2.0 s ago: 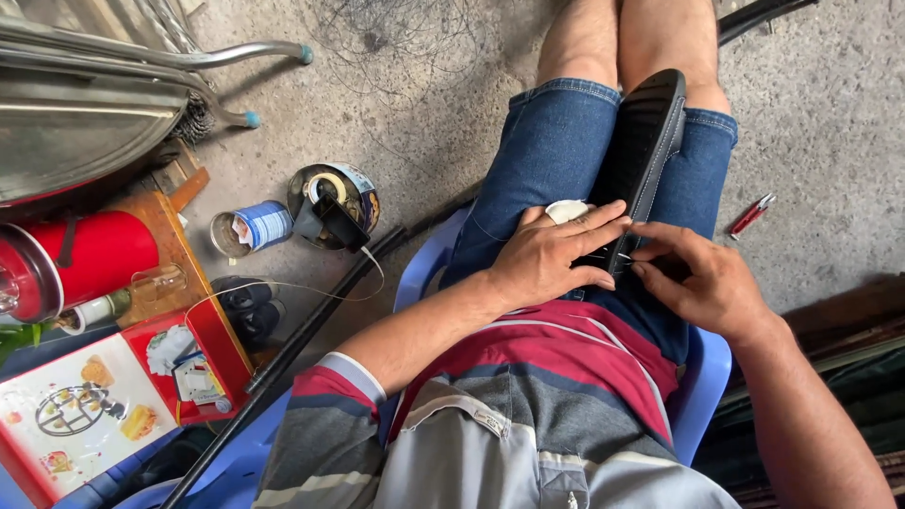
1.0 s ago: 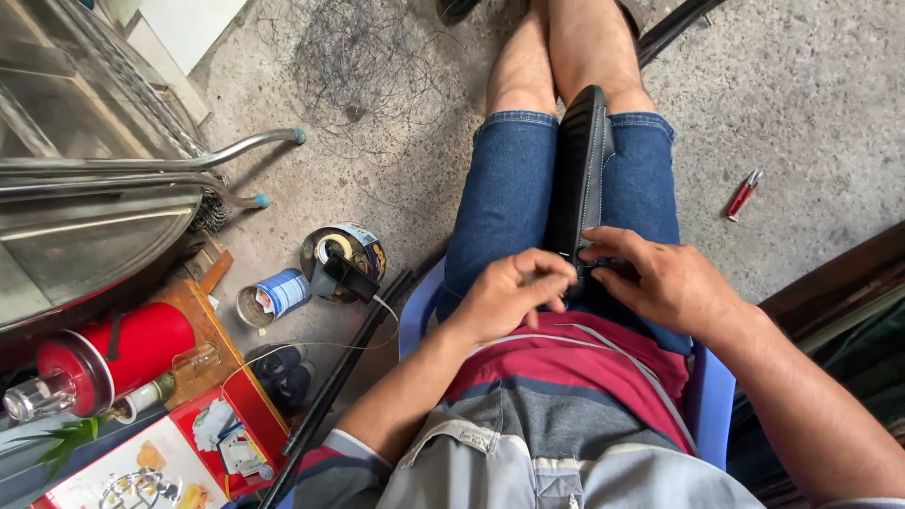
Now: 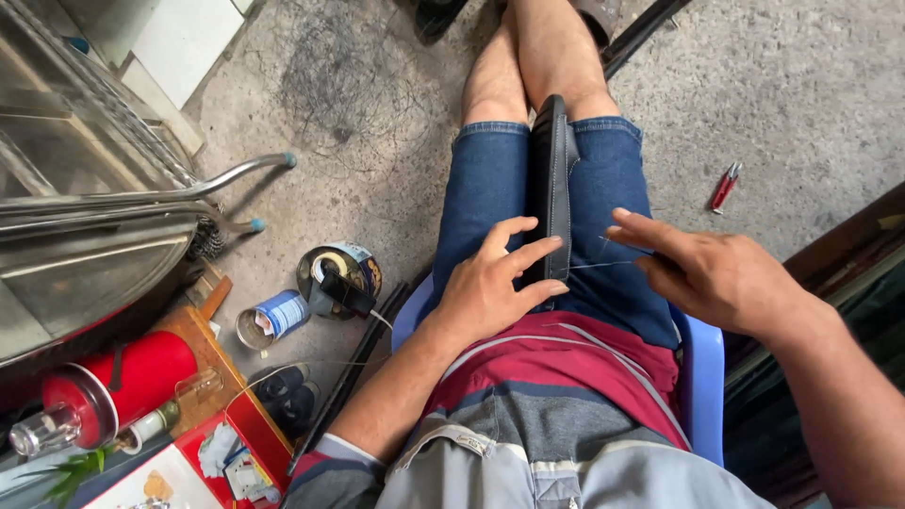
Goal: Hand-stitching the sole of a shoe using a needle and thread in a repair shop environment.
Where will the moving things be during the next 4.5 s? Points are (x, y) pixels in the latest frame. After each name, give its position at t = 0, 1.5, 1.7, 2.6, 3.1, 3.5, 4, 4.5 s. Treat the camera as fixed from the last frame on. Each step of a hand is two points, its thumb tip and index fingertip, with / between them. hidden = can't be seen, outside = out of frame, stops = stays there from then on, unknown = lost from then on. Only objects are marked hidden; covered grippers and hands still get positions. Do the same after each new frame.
stitching awl with dark handle: (648, 250) hidden (875, 177) (597, 226) (588, 223) (620, 254) (590, 259) (593, 257)
thin sewing thread: (600, 264) (583, 277) (597, 266) (571, 228) (568, 230) (509, 258) (530, 260) (531, 260)
left hand: (560, 288)/(558, 243) (551, 293)/(558, 288) (539, 294)/(545, 267) (532, 287)/(527, 243) (511, 275)/(527, 245) (396, 231)/(387, 211) (543, 283)/(536, 216) (544, 283)/(536, 216)
right hand: (651, 272)/(619, 211) (840, 183)/(861, 145) (838, 185)/(859, 125) (574, 238)/(575, 215) (569, 239)/(572, 219) (632, 275)/(603, 242) (600, 277)/(557, 243) (600, 274)/(557, 232)

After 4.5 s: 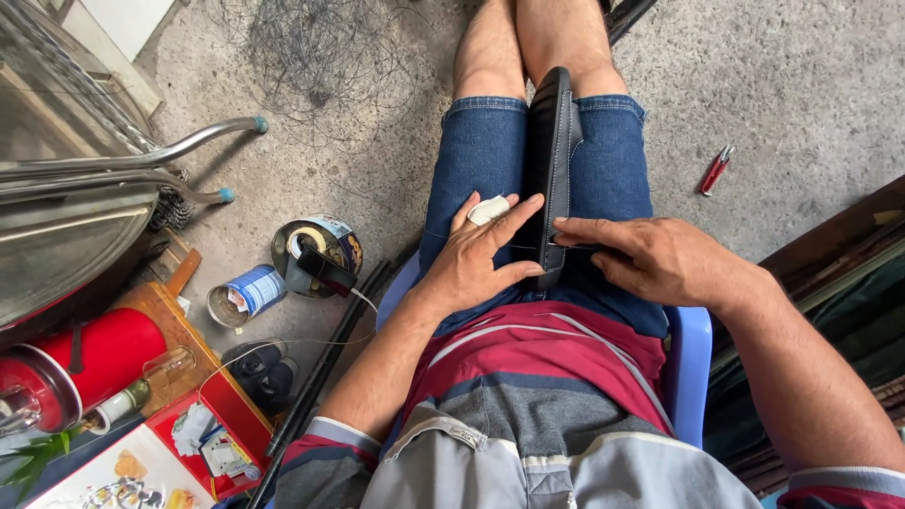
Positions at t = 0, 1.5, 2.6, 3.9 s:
thin sewing thread: (526, 247) (522, 246) (535, 249) (564, 237)
left hand: (539, 271)/(535, 201) (540, 263)/(517, 206) (529, 261)/(526, 240) (545, 244)/(548, 233)
right hand: (600, 265)/(557, 220) (584, 259)/(569, 221) (568, 263)/(557, 229) (570, 259)/(572, 191)

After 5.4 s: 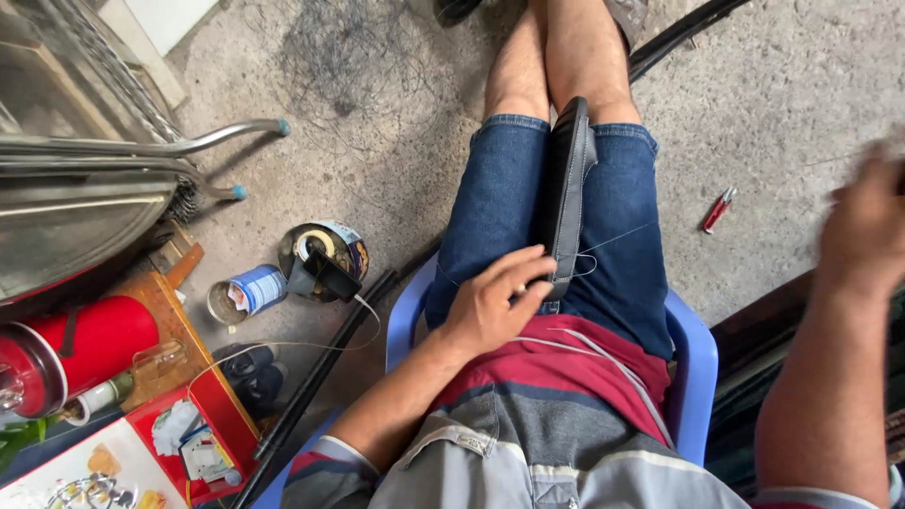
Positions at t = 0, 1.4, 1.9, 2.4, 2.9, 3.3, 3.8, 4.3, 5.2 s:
thin sewing thread: (601, 246) (573, 250) (535, 255) (540, 252) (541, 253) (543, 255) (537, 252) (539, 256) (543, 245)
left hand: (546, 288)/(551, 263) (523, 261)/(543, 235) (509, 240)/(508, 212) (556, 273)/(562, 210) (554, 275)/(566, 215) (560, 277)/(570, 213) (552, 276)/(563, 210) (558, 275)/(551, 206) (540, 251)/(530, 231)
right hand: (885, 144)/(848, 176) (577, 251)/(581, 241) (606, 275)/(577, 236) (602, 260)/(580, 244) (607, 266)/(579, 250) (602, 266)/(578, 248) (589, 253)/(575, 243) (588, 259)/(581, 244) (586, 258)/(573, 209)

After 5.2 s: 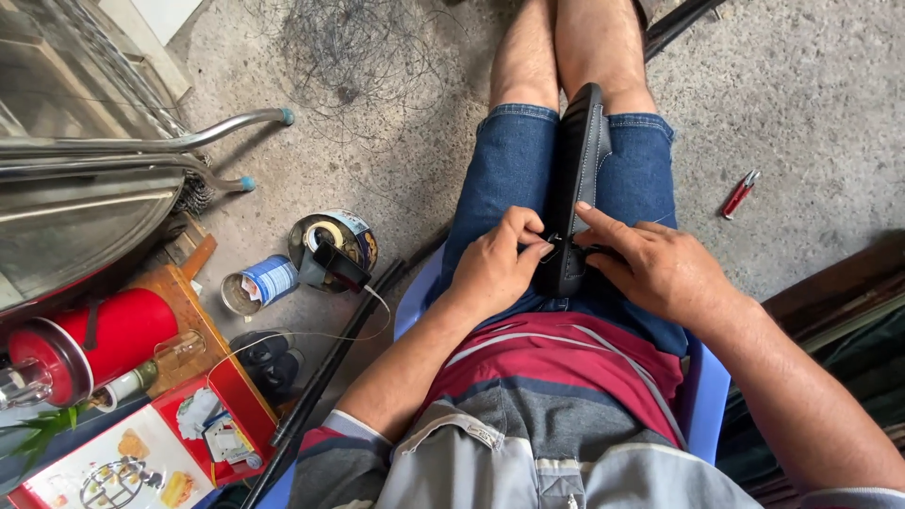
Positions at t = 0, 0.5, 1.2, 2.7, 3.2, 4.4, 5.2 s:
stitching awl with dark handle: (594, 247) (601, 251) (658, 248) hidden (618, 228) (646, 236) (611, 243)
thin sewing thread: (550, 243) (556, 258) (605, 242) (600, 260) (552, 241) (547, 252) (551, 245)
left hand: (546, 249)/(536, 230) (537, 251)/(575, 231) (584, 248)/(588, 237) (553, 264)/(565, 241) (523, 249)/(543, 252) (491, 250)/(502, 228) (562, 272)/(565, 209)
right hand: (594, 258)/(580, 208) (609, 266)/(582, 207) (619, 267)/(631, 187) (837, 221)/(861, 206) (593, 229)/(599, 217) (620, 250)/(625, 220) (618, 250)/(586, 230)

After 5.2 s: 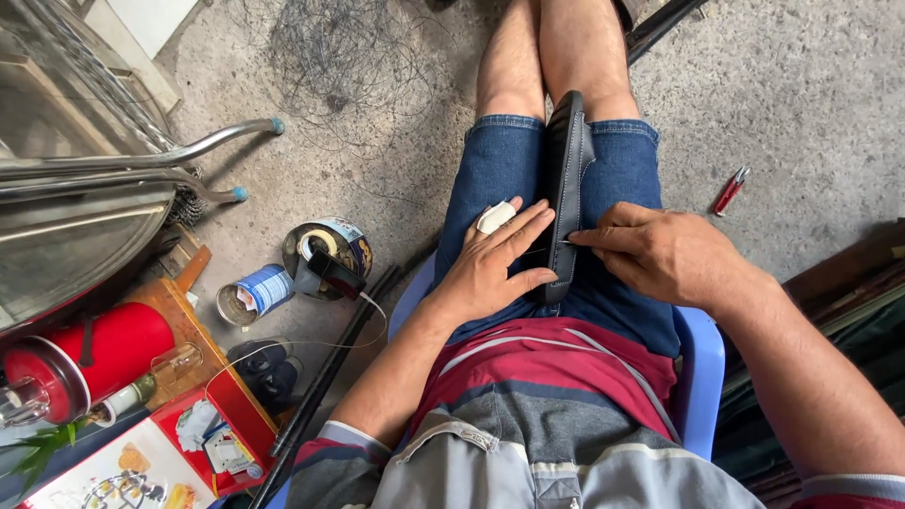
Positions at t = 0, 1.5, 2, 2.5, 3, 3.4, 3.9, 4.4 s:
left hand: (550, 276)/(549, 214) (563, 282)/(560, 205) (574, 282)/(566, 203) (563, 287)/(547, 212) (513, 290)/(517, 284) (530, 247)/(524, 218) (529, 249)/(533, 200) (534, 253)/(568, 208)
right hand: (603, 253)/(572, 234) (599, 254)/(575, 238) (604, 251)/(589, 210) (591, 255)/(584, 221) (590, 256)/(579, 221) (583, 259)/(573, 226) (585, 258)/(572, 216) (598, 267)/(579, 206)

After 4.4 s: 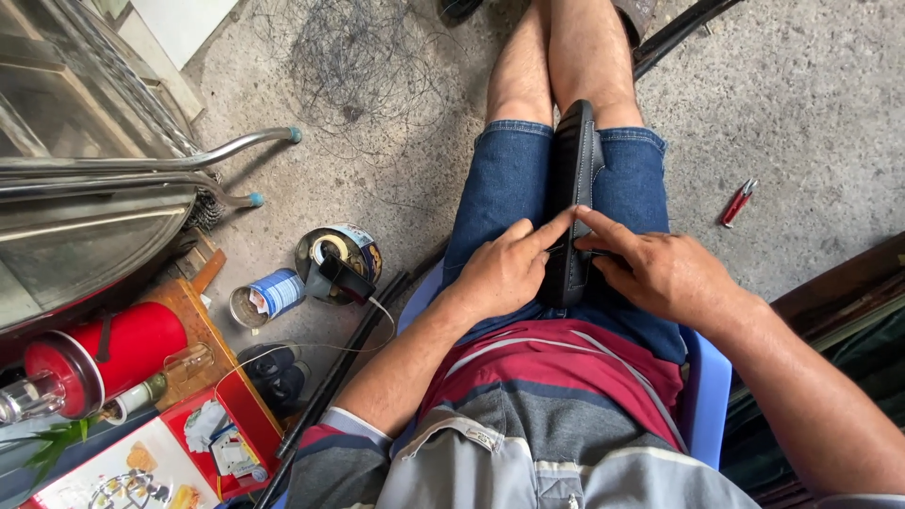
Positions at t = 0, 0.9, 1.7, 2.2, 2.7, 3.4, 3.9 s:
stitching awl with dark handle: (600, 252) (668, 264) (633, 237) (604, 250) (895, 153) (617, 218) (619, 227)
thin sewing thread: (554, 254) (597, 245) (608, 211) (582, 259) (620, 236) (545, 245) (541, 253)
left hand: (540, 255)/(573, 211) (577, 245)/(578, 236) (563, 256)/(569, 248) (567, 282)/(574, 267) (556, 271)/(560, 239) (482, 281)/(497, 291) (549, 260)/(551, 224)
right hand: (601, 269)/(583, 210) (638, 288)/(637, 201) (600, 244)/(598, 213) (594, 262)/(602, 241) (869, 140)/(866, 115) (589, 227)/(592, 214) (590, 229)/(593, 218)

